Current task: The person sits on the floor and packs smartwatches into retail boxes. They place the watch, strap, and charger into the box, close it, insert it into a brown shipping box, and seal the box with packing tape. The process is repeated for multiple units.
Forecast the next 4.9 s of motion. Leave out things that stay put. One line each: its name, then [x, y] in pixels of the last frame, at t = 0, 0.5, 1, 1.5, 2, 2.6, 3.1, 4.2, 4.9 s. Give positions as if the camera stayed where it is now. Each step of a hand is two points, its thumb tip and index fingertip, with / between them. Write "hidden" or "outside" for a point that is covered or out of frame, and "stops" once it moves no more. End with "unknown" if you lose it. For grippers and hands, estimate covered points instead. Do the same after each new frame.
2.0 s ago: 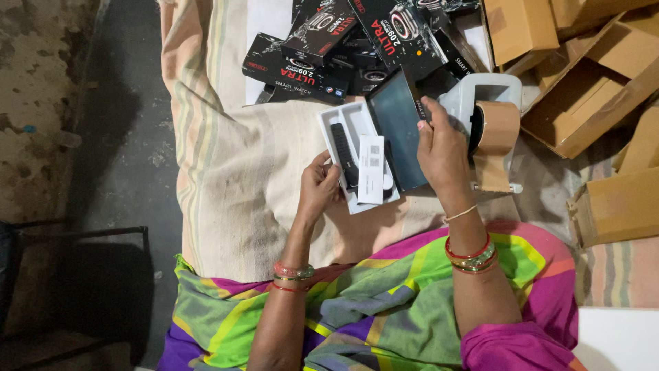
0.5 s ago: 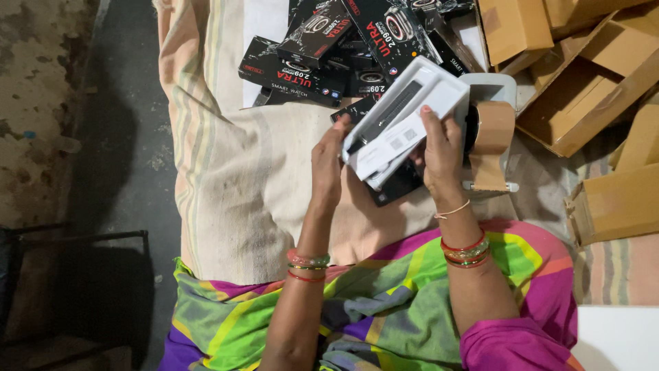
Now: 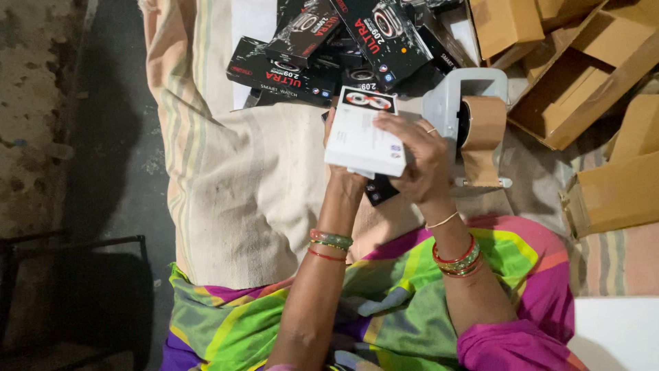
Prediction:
white watch box tray: [366, 131] [420, 93] [388, 118] [378, 140] [370, 144] stops
smartwatch body: hidden [375, 118] [271, 129] [342, 137] [360, 147] [371, 130] [389, 126] [359, 186] [358, 185]
black ribbed watch strap: [360, 128] [345, 144] [254, 153] [322, 156] [337, 171] [339, 140] [301, 135] [285, 137] [306, 137]
black ribbed watch strap: [358, 134] [345, 152] [258, 163] [320, 168] [335, 179] [350, 160] [321, 157] [308, 159] [326, 163]
white charger with cable: hidden [380, 155] [292, 148] [357, 160] [368, 183] [366, 177] [340, 162] [325, 166] [341, 172]
white folded paper manual: [360, 172] [363, 162] [282, 174] [340, 183] [350, 196] [347, 200] [320, 197] [307, 198] [317, 206]
left hand: [330, 110]/[359, 96] [335, 119]/[361, 105] [233, 138]/[259, 111] [308, 135]/[338, 116] [331, 139]/[347, 135] [336, 143]/[355, 141] [314, 142]/[322, 125] [298, 145]/[307, 128] [316, 149]/[325, 130]
right hand: [378, 163]/[378, 125] [438, 109]/[438, 95] [415, 105]/[416, 103] [382, 129]/[389, 114] [352, 169]/[356, 131] [364, 140]/[368, 116] [391, 121]/[396, 111] [364, 176]/[372, 168] [368, 139]/[373, 138]

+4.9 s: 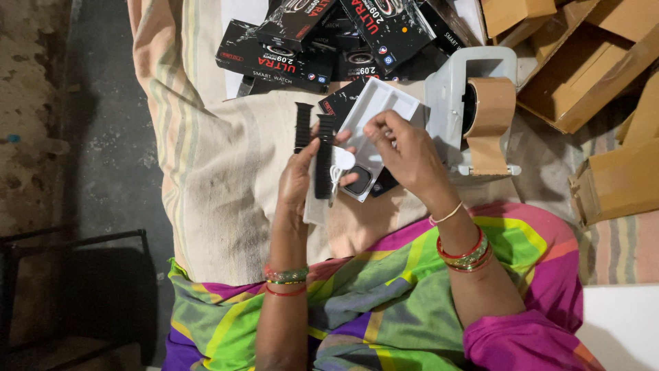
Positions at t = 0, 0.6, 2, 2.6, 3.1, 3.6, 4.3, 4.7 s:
black ribbed watch strap: [303, 129] [355, 138] [345, 135] [413, 112] [359, 120] stops
black ribbed watch strap: [324, 156] [361, 181] [338, 180] [425, 122] [361, 150] [392, 128] [358, 127] [356, 126]
white charger with cable: [341, 165] [377, 189] [344, 174] [298, 170] [293, 169] [326, 173] [308, 170] [313, 168]
white folded paper manual: [316, 201] [341, 215] [329, 212] [293, 208] [295, 203] [318, 211] [306, 205] [316, 192]
left hand: [313, 141]/[323, 121] [363, 154]/[381, 140] [347, 151]/[356, 138] [298, 144]/[317, 138] [290, 138]/[305, 132] [336, 148]/[346, 144] [314, 143]/[324, 139] [300, 136]/[317, 137]
right hand: [368, 130]/[373, 129] [368, 135]/[366, 119] [361, 129]/[366, 132] [397, 103]/[409, 97] [338, 149]/[351, 131] [390, 111]/[378, 98] [368, 139]/[357, 134] [364, 135]/[360, 128]

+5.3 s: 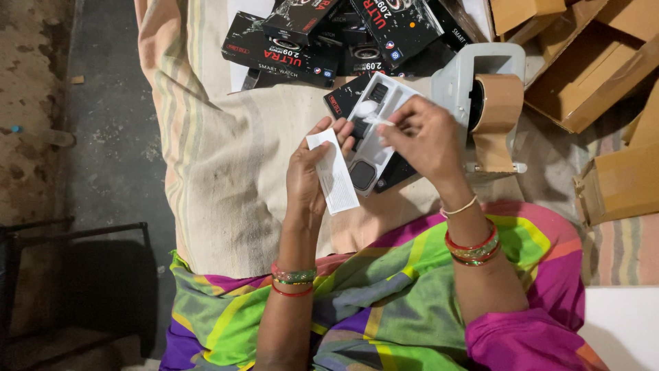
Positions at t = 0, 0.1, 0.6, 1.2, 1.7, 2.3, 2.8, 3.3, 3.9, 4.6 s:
white watch box tray: [374, 134] [374, 134] [374, 134] [374, 134] [376, 135] [299, 109] [340, 125] [356, 144] hidden hidden
black ULTRA watch box lid: [371, 134] [371, 134] [371, 134] [371, 134] [371, 134] [371, 130] [385, 120] [380, 137] [373, 139] [370, 137]
smartwatch body: [361, 174] [361, 174] [361, 174] [361, 174] [361, 174] [312, 153] [350, 164] hidden hidden hidden
black ribbed watch strap: [366, 116] [366, 116] [366, 116] [366, 116] [366, 116] [282, 93] [324, 83] hidden hidden hidden
white charger with cable: [371, 112] [399, 102] [391, 125] [383, 143] hidden hidden [352, 113] hidden hidden hidden
white folded paper manual: [333, 171] [327, 170] [334, 167] [364, 122] [376, 130] [293, 105] [332, 120] hidden hidden hidden
left hand: [327, 143]/[328, 119] [319, 138]/[320, 118] [321, 136]/[328, 130] [299, 134]/[308, 123] [352, 145]/[339, 144] [267, 136]/[280, 138] [310, 146]/[315, 146] [365, 174]/[360, 170] [355, 143]/[360, 148] [352, 140]/[348, 128]
right hand: [381, 126]/[393, 124] [401, 119]/[414, 119] [381, 123]/[393, 136] [381, 125]/[379, 116] [392, 138]/[381, 130] [358, 173]/[386, 103] [374, 140]/[401, 98] [368, 166]/[393, 104] [366, 189]/[367, 121] [377, 124]/[388, 100]

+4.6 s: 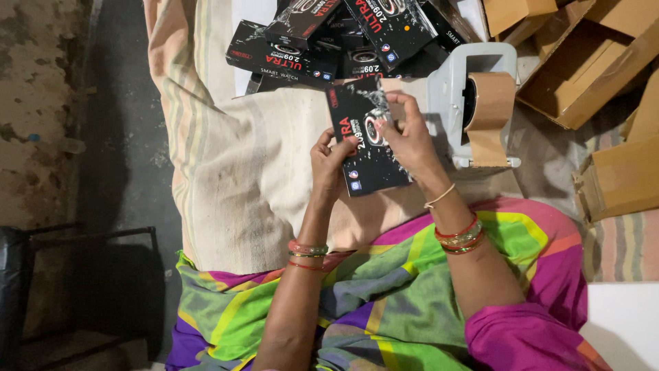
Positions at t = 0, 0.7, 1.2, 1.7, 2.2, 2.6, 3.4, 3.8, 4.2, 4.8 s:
black ULTRA watch box lid: [369, 137] [373, 136] [368, 139] [370, 143] [369, 141] [361, 135] [372, 126] [419, 70] [420, 59] [400, 60]
brown cardboard shipping box: [589, 59] [589, 59] [589, 59] [603, 54] [612, 51] [611, 49] [439, 111] [362, 138] [353, 148] [362, 138]
left hand: [352, 140]/[349, 129] [361, 141]/[355, 133] [362, 142]/[350, 132] [365, 148]/[354, 136] [364, 146]/[354, 134] [353, 142]/[344, 132] [356, 133]/[346, 121] [336, 93]/[317, 57] [337, 80]/[331, 75] [330, 78]/[329, 81]
right hand: [376, 124]/[387, 100] [385, 127]/[400, 101] [372, 136]/[391, 108] [556, 106]/[651, 85] [599, 102]/[641, 91] outside [453, 94]/[431, 91] [442, 84]/[457, 46] [412, 107]/[420, 73] [400, 103]/[416, 70]

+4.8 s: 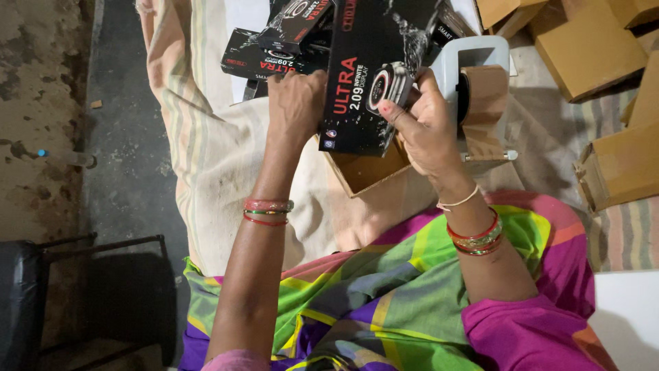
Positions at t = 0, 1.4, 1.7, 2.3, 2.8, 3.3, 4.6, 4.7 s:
black ULTRA watch box lid: [379, 64] [363, 125] [362, 131] [367, 136] [370, 138] [382, 131] [377, 134] [375, 133]
brown cardboard shipping box: [355, 139] [351, 121] [355, 122] [359, 132] [367, 135] [376, 129] stops
left hand: [321, 83]/[320, 86] [298, 87]/[304, 79] [312, 85]/[301, 92] [324, 106]/[304, 88] [310, 95]/[309, 89] [333, 86]/[329, 80] [337, 103]/[343, 93] [337, 95]/[349, 84]
right hand: [382, 104]/[397, 72] [379, 130]/[366, 87] [387, 142]/[375, 102] [370, 164]/[342, 126] [372, 163]/[333, 144] [360, 148]/[334, 126] [375, 157]/[347, 137] [381, 163]/[351, 138]

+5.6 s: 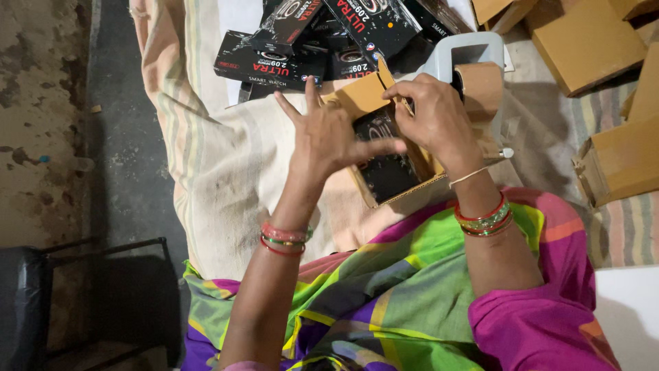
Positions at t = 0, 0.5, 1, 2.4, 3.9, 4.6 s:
brown cardboard shipping box: [383, 138] [382, 137] [379, 133] [366, 128] stops
left hand: [396, 159]/[351, 106] [397, 206]/[345, 117] [396, 202]/[363, 135] [370, 174]/[352, 154] [355, 129]/[356, 109] [362, 92]/[343, 71]
right hand: [397, 105]/[390, 92] [397, 105]/[385, 87] [404, 114]/[393, 91] [394, 133]/[386, 112] [383, 150]/[383, 105] [391, 198]/[383, 106]

